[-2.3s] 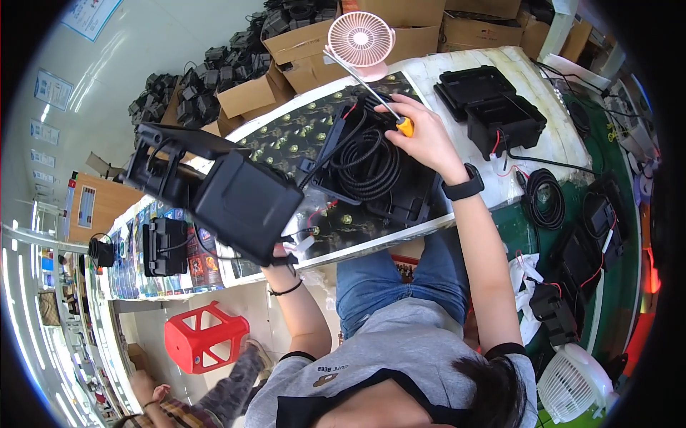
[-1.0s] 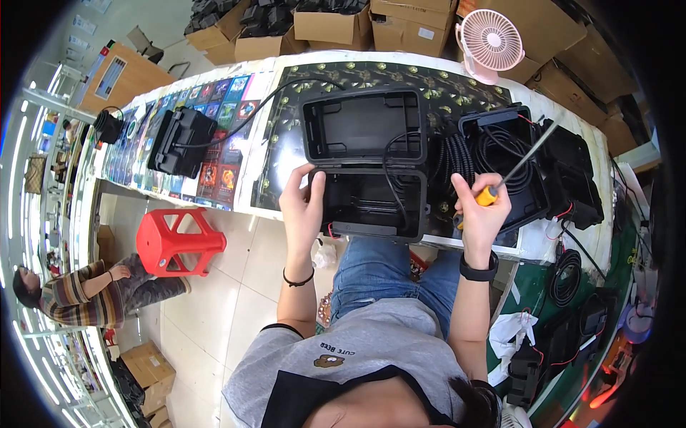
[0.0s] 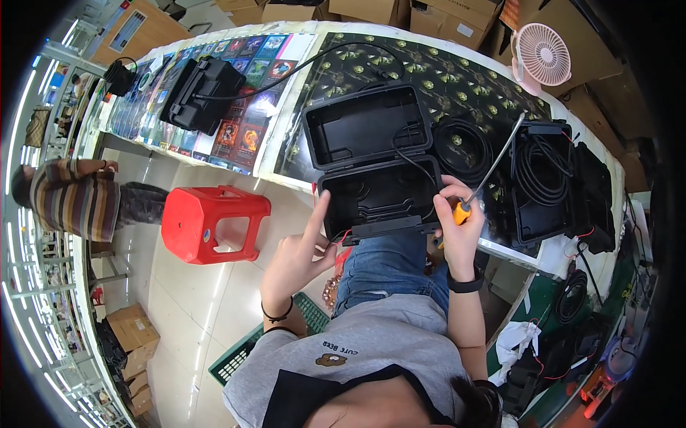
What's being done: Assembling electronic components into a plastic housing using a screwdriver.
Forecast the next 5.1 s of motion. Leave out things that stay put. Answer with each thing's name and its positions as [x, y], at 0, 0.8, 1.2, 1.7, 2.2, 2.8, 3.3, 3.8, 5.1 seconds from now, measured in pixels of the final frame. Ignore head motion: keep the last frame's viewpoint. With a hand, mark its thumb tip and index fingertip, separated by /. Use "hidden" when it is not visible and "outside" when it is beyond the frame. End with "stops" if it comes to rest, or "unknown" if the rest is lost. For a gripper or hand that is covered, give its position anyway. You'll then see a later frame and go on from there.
yellow-handled screwdriver: [480, 186] [469, 206] [465, 206] [454, 107] [507, 152] [496, 155] [491, 153] [475, 192] [476, 213]
black hinged plastic housing: [375, 169] [377, 168] [374, 170] [375, 169] [389, 159] [394, 163] [394, 159] [387, 161] [410, 189]
left hand: [331, 250]/[320, 191] [336, 184]/[317, 180] [408, 249]/[410, 192] [387, 227]/[414, 203] [408, 236]/[420, 201] [361, 210]/[342, 181] [363, 194]/[310, 169] [355, 190]/[326, 178] [383, 236]/[360, 189]
right hand: [434, 198]/[439, 193] [421, 219]/[430, 217] [423, 219]/[431, 214] [427, 131]/[437, 105] [448, 169]/[458, 138] [453, 170]/[453, 158] [454, 171]/[453, 156] [446, 203]/[443, 190] [446, 228]/[465, 206]

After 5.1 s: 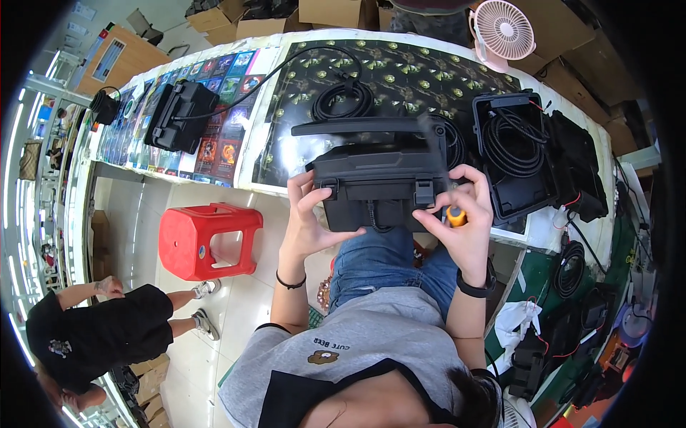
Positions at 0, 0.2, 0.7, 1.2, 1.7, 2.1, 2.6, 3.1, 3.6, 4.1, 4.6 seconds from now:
yellow-handled screwdriver: [448, 195] [453, 187] [438, 128] [450, 140] [467, 141] [462, 124] [465, 191] [425, 211] [423, 210] [422, 214] [412, 218]
black hinged plastic housing: [378, 180] [380, 178] [366, 166] [364, 159] [382, 130] [402, 124] [399, 133] [388, 146] [380, 143] [381, 143] [376, 144]
left hand: [362, 230]/[328, 186] [360, 228]/[327, 184] [353, 208]/[314, 167] [350, 204]/[318, 168] [369, 174]/[353, 124] [393, 158]/[404, 112] [409, 139]/[405, 107] [352, 143]/[348, 120] [361, 173]/[338, 136] [360, 174]/[352, 143] [356, 169]/[345, 144]
right hand: [419, 213]/[435, 189] [420, 209]/[429, 177] [404, 166]/[417, 137] [402, 172]/[421, 136] [434, 153]/[448, 128] [446, 137]/[451, 121] [455, 226]/[471, 188] [446, 242]/[447, 216] [442, 248]/[442, 219] [436, 249]/[433, 218] [425, 253]/[428, 224]

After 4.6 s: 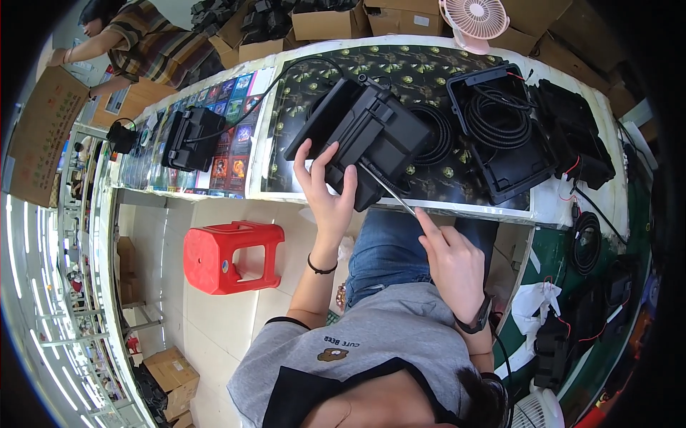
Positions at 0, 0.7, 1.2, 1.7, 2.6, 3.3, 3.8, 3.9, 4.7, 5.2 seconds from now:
yellow-handled screwdriver: [405, 205] [449, 209] [398, 142] [427, 131] [410, 108] [372, 176] [304, 70] [298, 88] [547, 182] [521, 195]
black hinged plastic housing: [362, 141] [346, 146] [301, 177] [255, 162] [308, 188] [248, 156] [239, 146] [235, 141] [219, 124] [219, 124]
black hinged plastic housing: [501, 133] [501, 133] [501, 133] [501, 133] [501, 133] [501, 133] [501, 133] [501, 133] [500, 134] [471, 134]
coiled black cable: [429, 134] [429, 134] [398, 146] [382, 127] [382, 147] [381, 169] [295, 62] [279, 68] stops
coiled black cable: [497, 118] [497, 118] [497, 118] [497, 118] [497, 118] [497, 118] [497, 118] [497, 118] [497, 118] [465, 127]
left hand: [348, 167]/[334, 145] [332, 176]/[314, 159] [292, 213]/[269, 221] [239, 185]/[224, 190] [288, 215]/[266, 224] [245, 180]/[237, 192] [228, 165]/[226, 177] [223, 157]/[223, 170] [367, 94]/[362, 79] [433, 153]/[414, 107]
right hand: [423, 239]/[420, 209] [450, 245]/[453, 210] [407, 182]/[415, 163] [390, 153]/[411, 140] [365, 143]/[393, 134] [387, 211]/[397, 193] [318, 109]/[319, 96] [315, 115]/[310, 103] [519, 188]/[531, 196] [495, 202]/[504, 198]

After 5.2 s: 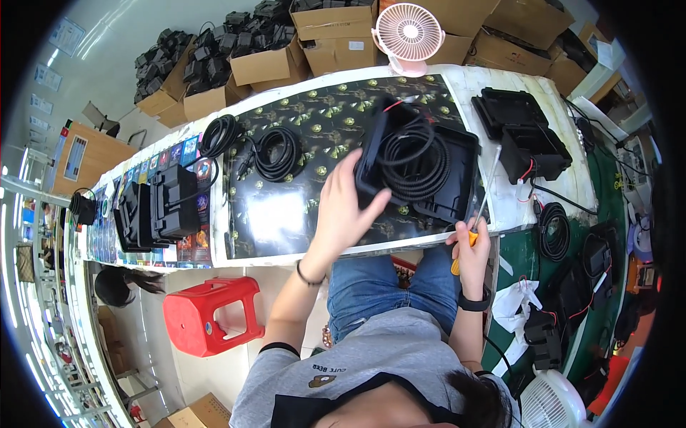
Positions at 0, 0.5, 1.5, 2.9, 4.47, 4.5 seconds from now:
yellow-handled screwdriver: [480, 209] [467, 191] [486, 179] [474, 169] [473, 154] [472, 153]
black hinged plastic housing: [420, 163] [392, 203] [408, 186] [386, 197] [393, 188] [392, 188]
coiled black cable: [414, 160] [385, 201] [247, 183] stops
left hand: [385, 194]/[360, 153] [360, 218]/[357, 189] [286, 237]/[268, 221] [400, 269]/[426, 229] [364, 234]/[329, 216] [362, 231]/[324, 215]
right hand: [456, 223]/[464, 215] [433, 204]/[450, 202] [453, 200]/[471, 191] [440, 199]/[459, 190] [468, 168]/[460, 147] [462, 171]/[458, 149]

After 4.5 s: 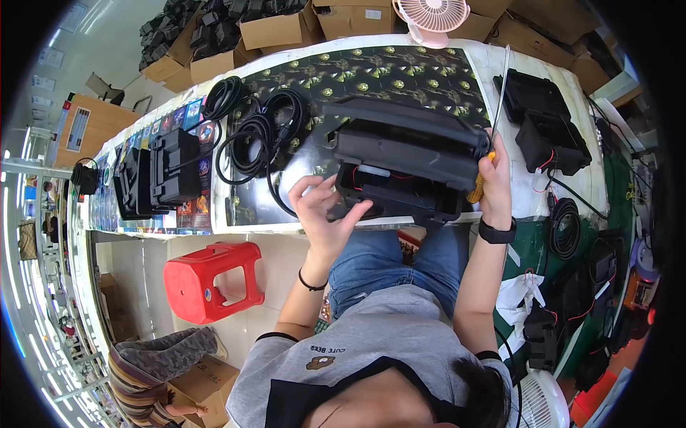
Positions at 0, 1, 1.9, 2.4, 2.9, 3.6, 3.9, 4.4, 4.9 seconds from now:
yellow-handled screwdriver: [493, 134] [462, 126] [460, 123] [462, 165] [451, 127] [401, 149] [466, 165] [458, 146] [427, 165]
black hinged plastic housing: [405, 160] [381, 161] [379, 161] [383, 142] [376, 139] [377, 127] [378, 129] [382, 103] [371, 96]
left hand: [370, 203]/[331, 183] [335, 181]/[324, 160] [351, 195]/[334, 158] [361, 182]/[350, 159] [364, 177]/[343, 164] [361, 163]/[343, 149] [355, 151]/[349, 138] [390, 109]/[397, 78] [382, 84]/[378, 63]
right hand: [482, 152]/[478, 128] [442, 144]/[447, 126] [440, 145]/[447, 133] [439, 159]/[444, 146] [421, 151]/[429, 117] [419, 160]/[422, 123] [448, 153]/[454, 134] [451, 184]/[469, 155] [441, 202]/[446, 175]

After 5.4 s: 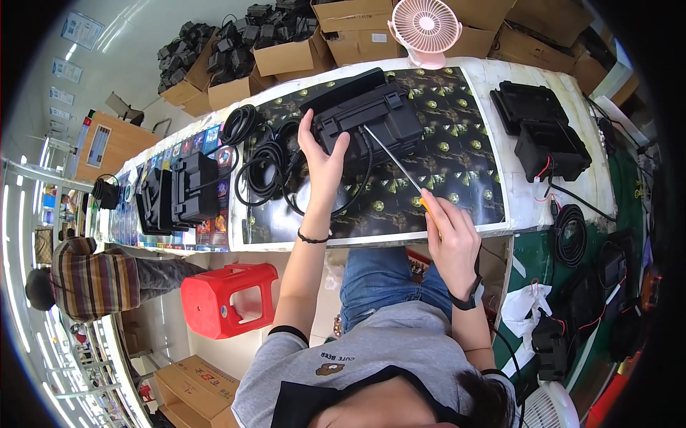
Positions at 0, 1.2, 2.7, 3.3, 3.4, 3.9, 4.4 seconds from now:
yellow-handled screwdriver: [411, 180] [400, 206] [474, 141] [466, 143] [447, 129] [429, 136] [451, 137]
black hinged plastic housing: [364, 120] [369, 122] [359, 204] [359, 220] [348, 218] [220, 203] [205, 184]
left hand: [345, 135]/[313, 110] [351, 146]/[324, 123] [315, 229]/[285, 192] [338, 248]/[311, 223] [332, 249]/[303, 236] [220, 227]/[198, 237] [202, 200]/[177, 219]
right hand: [434, 215]/[428, 189] [412, 239]/[417, 208] [429, 168]/[442, 167] [415, 168]/[436, 170] [408, 161]/[424, 163] [402, 167]/[411, 171] [421, 169]/[431, 171]

